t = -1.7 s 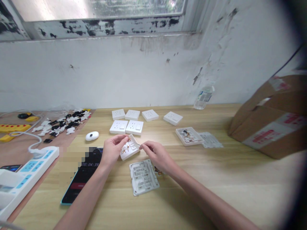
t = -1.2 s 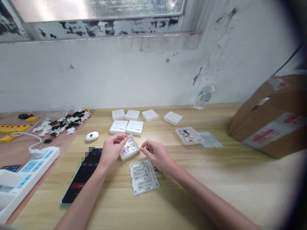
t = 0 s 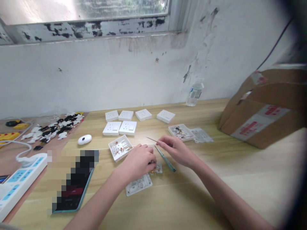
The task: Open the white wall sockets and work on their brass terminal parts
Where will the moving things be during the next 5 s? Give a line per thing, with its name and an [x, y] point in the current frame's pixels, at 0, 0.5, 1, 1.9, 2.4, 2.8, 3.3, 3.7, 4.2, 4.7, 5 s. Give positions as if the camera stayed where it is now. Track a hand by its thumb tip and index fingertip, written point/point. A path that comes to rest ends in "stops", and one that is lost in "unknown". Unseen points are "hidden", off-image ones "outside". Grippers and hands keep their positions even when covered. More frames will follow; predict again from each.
small screwdriver with red and grey handle: [159, 142] [159, 142] [157, 142] [144, 144] [139, 141] [136, 139] [136, 140] stops
brass terminal piece: hidden hidden [140, 139] [130, 138] [125, 137] [122, 134] [122, 135] [122, 135] stops
left hand: [156, 163]/[155, 165] [155, 160]/[154, 163] [140, 142]/[142, 139] [130, 139]/[130, 134] [125, 137]/[125, 134] [123, 135]/[122, 132] [124, 135]/[123, 132] [124, 136]/[123, 132] stops
right hand: [158, 142]/[159, 149] [157, 142]/[158, 149] [155, 142]/[156, 148] [143, 143]/[141, 150] [138, 141]/[140, 144] [133, 139]/[133, 144] [134, 138]/[134, 144] [133, 140]/[135, 145] stops

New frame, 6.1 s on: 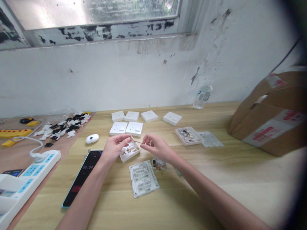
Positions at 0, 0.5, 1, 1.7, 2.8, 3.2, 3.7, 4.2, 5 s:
small screwdriver with red and grey handle: [145, 144] [151, 141] [166, 143] [160, 143] [150, 142] [146, 141] stops
brass terminal piece: hidden hidden hidden [145, 140] [135, 136] [132, 136] [129, 134] stops
left hand: [132, 138]/[132, 135] [131, 141]/[132, 134] [161, 169]/[162, 168] [144, 145]/[144, 145] [135, 139]/[135, 134] [132, 138]/[132, 135] [131, 137]/[130, 133] stops
right hand: [142, 144]/[144, 146] [148, 143]/[149, 145] [162, 144]/[164, 148] [159, 141]/[158, 147] [148, 142]/[146, 146] [146, 141]/[142, 141] [142, 140]/[142, 143] stops

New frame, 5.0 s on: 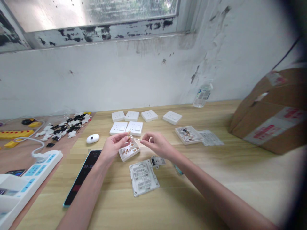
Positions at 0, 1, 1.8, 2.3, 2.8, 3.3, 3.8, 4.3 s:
brass terminal piece: [129, 134] [130, 135] [131, 136] [130, 136] [128, 135] [127, 134] [126, 143] hidden
left hand: [130, 137]/[130, 133] [130, 137]/[130, 133] [132, 138]/[131, 134] [131, 138]/[131, 133] [129, 137]/[129, 133] [129, 138]/[128, 131] [127, 144]/[129, 143] [131, 147]/[131, 145]

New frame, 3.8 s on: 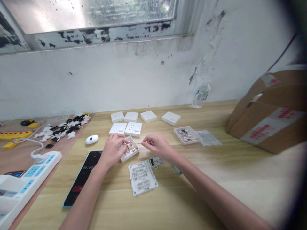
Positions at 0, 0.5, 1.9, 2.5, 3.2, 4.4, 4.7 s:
white socket cover holding small parts: [130, 149] [131, 147] [130, 149] [130, 149] [127, 149] [142, 149] [148, 142]
grey socket back plate: [143, 178] [143, 178] [143, 178] [143, 178] [143, 178] [143, 178] [147, 183]
small screwdriver with red and grey handle: [146, 144] [146, 144] [144, 144] [143, 145] [137, 142] [158, 145] [163, 146]
left hand: [126, 144]/[129, 144] [130, 148]/[131, 146] [135, 141]/[135, 138] [134, 140]/[135, 143] [125, 137]/[124, 144] [136, 152]/[135, 148] [145, 178]/[138, 167]
right hand: [143, 143]/[143, 146] [143, 144]/[143, 147] [137, 143]/[134, 142] [135, 144]/[135, 147] [131, 139]/[132, 140] [145, 158]/[144, 146] [156, 149]/[157, 144]

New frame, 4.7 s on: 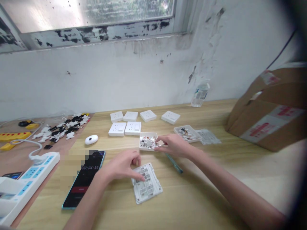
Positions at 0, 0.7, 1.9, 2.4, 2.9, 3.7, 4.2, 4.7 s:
white socket cover holding small parts: [148, 141] [166, 129] stops
grey socket back plate: [147, 183] [153, 154] [162, 159] [172, 165] [173, 155] [172, 150] stops
small screwdriver with red and grey handle: [163, 145] [182, 171] [209, 156] [214, 156] [184, 117] [185, 136] [167, 179] [194, 156]
white wall socket with switch: [170, 117] [170, 117] [170, 117] [170, 117] [171, 117] [169, 135] [152, 171] [153, 171]
white wall socket with switch: [148, 116] [148, 116] [148, 116] [148, 116] [148, 116] [151, 115] [146, 116] [130, 157]
left hand: [145, 177]/[138, 166] [144, 161]/[149, 156] [157, 173]/[161, 162] [166, 177]/[172, 165] [176, 164]/[170, 147] [154, 122]/[151, 113] [148, 120]/[147, 112] [128, 166]/[135, 148]
right hand: [156, 148]/[157, 143] [180, 166]/[179, 167] [209, 154]/[204, 151] [207, 153]/[203, 150] [180, 116]/[177, 117] [173, 144]/[168, 129] [158, 195]/[154, 159] [199, 160]/[190, 152]

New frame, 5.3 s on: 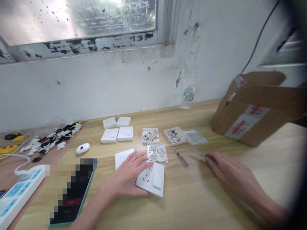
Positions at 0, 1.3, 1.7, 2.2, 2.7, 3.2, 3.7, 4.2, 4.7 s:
grey socket back plate: [157, 153] [154, 148] [160, 145] stops
teal screwdriver: [209, 158] [170, 165] [177, 156] [148, 165] [153, 179] [155, 176] [123, 179] stops
white wall socket with switch: [151, 178] [137, 158] [134, 155] [138, 157] [135, 146] stops
white wall socket with switch: [123, 158] [123, 158] [123, 158] [123, 158] [123, 158] [112, 165] [119, 163] [118, 166] [117, 166]
left hand: [151, 196]/[155, 163] [136, 161]/[137, 152] [133, 152]/[135, 150] [136, 152]/[138, 151] [130, 134]/[131, 138] [116, 168]/[119, 147] [121, 164]/[124, 153] [122, 172]/[123, 155] [121, 168]/[123, 156]
right hand: [206, 160]/[206, 160] [167, 161]/[161, 159] [176, 155]/[171, 151] [157, 169]/[151, 167] [162, 181]/[159, 185] [164, 179]/[161, 182] [144, 185]/[135, 180] [138, 184]/[130, 181] [143, 181]/[136, 181]

